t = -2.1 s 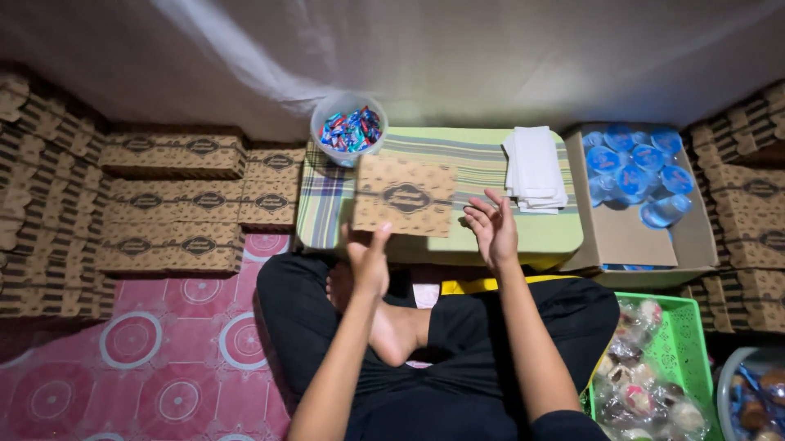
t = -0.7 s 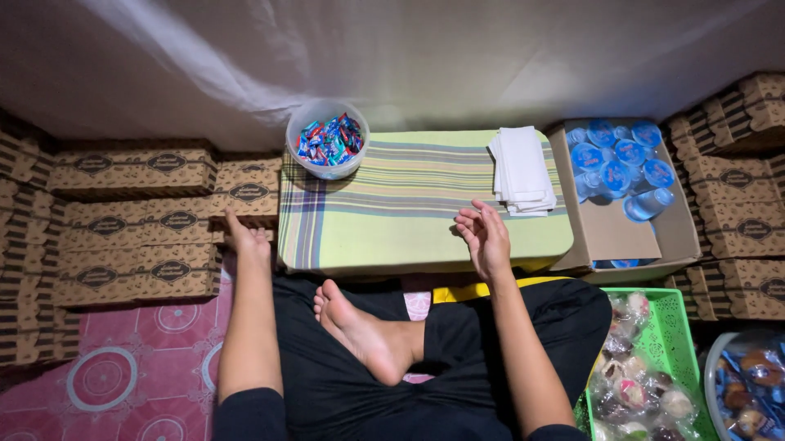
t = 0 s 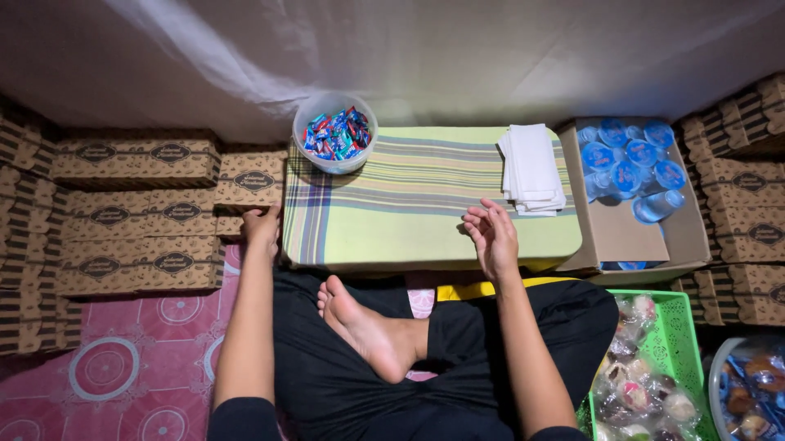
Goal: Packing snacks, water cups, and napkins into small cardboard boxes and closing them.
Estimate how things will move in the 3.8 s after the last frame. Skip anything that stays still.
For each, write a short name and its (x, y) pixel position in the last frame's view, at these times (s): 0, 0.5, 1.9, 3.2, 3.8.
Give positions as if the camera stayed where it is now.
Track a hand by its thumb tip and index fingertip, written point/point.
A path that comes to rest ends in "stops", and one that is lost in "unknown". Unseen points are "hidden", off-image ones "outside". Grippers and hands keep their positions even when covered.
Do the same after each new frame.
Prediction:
brown printed cardboard snack box: (253, 180) (243, 163) (245, 154) stops
brown printed cardboard snack box: (765, 294) (765, 294) (765, 294) (765, 294) outside
left hand: (275, 203)/(258, 213) (265, 185)/(232, 195) (446, 228)/(444, 212) (463, 238)/(461, 221) (466, 237)/(462, 224)
right hand: (495, 209)/(486, 199) (494, 209)/(486, 199) (486, 204)/(479, 196) (782, 317)/outside (778, 309)/(780, 330)

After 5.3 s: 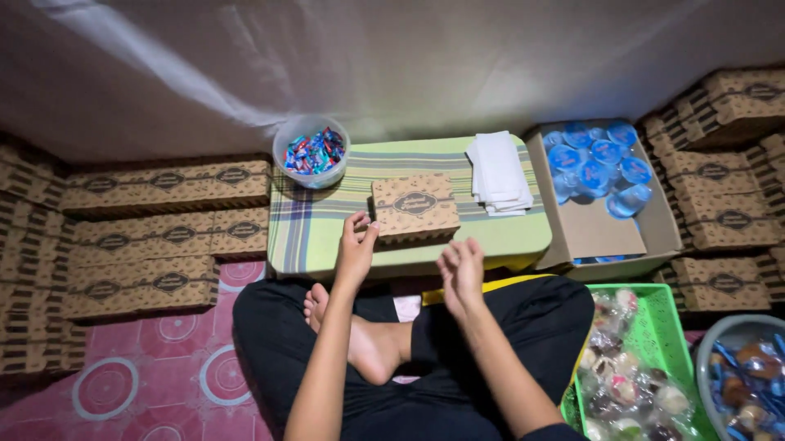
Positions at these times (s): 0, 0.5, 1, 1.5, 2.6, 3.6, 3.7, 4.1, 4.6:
brown printed cardboard snack box: (415, 206) (419, 202) (419, 200) (412, 205) (414, 188) stops
white paper napkin: (498, 167) (498, 167) (498, 167) (498, 167) (498, 167) (500, 159) (501, 160) (506, 161) (534, 163)
right hand: (456, 240)/(467, 237) (465, 224)/(469, 214) (437, 234)/(445, 199) (439, 179)/(448, 154) (445, 158)/(455, 146) (491, 191)/(504, 179) (494, 189)/(505, 180) (515, 180)/(511, 178) (571, 175)/(559, 165)

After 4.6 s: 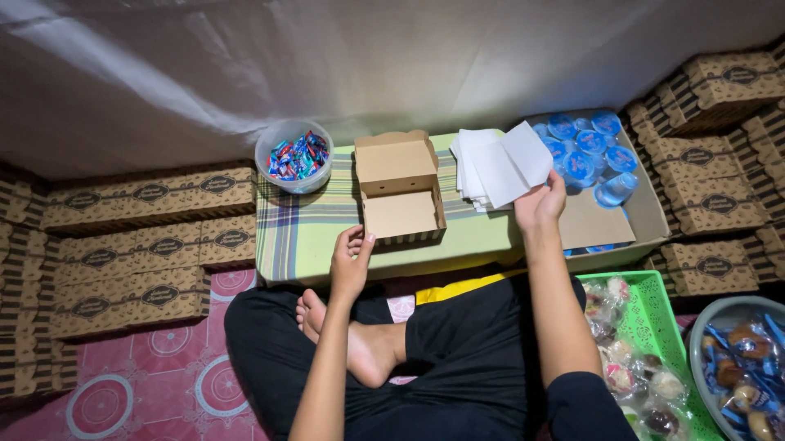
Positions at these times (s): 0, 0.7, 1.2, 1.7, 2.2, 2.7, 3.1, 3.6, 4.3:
white paper napkin: (518, 160) (483, 198) (423, 219) (398, 218) (400, 214) (401, 214) (401, 213) (404, 219) (397, 216)
left hand: (373, 235)/(361, 227) (436, 243)/(427, 230) (400, 239)/(396, 234) (380, 238)/(377, 240) (382, 244)/(378, 238) (397, 247)/(386, 230) (425, 251)/(410, 227) (423, 251)/(408, 236) (416, 246)/(410, 232)
right hand: (554, 171)/(541, 161) (523, 205)/(503, 193) (479, 197)/(468, 202) (435, 197)/(433, 187) (433, 193)/(430, 185) (435, 190)/(432, 183) (434, 195)/(432, 188) (433, 198)/(431, 190) (432, 197)/(429, 184)

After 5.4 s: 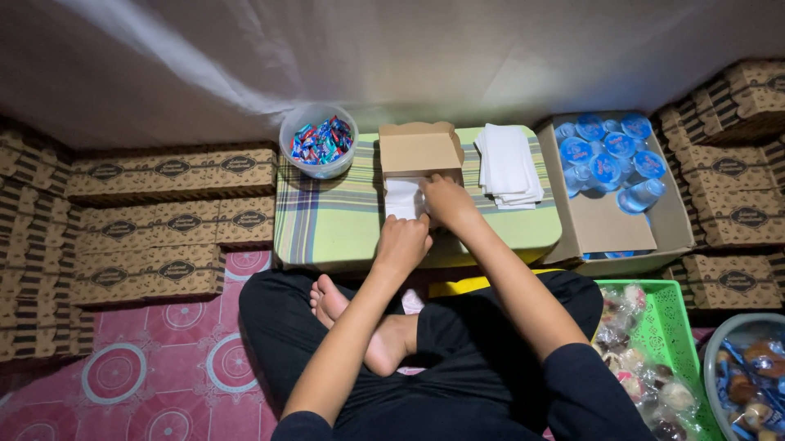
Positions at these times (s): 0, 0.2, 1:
left hand: (424, 234)/(421, 219) (423, 235)/(421, 220) (416, 238)/(415, 236)

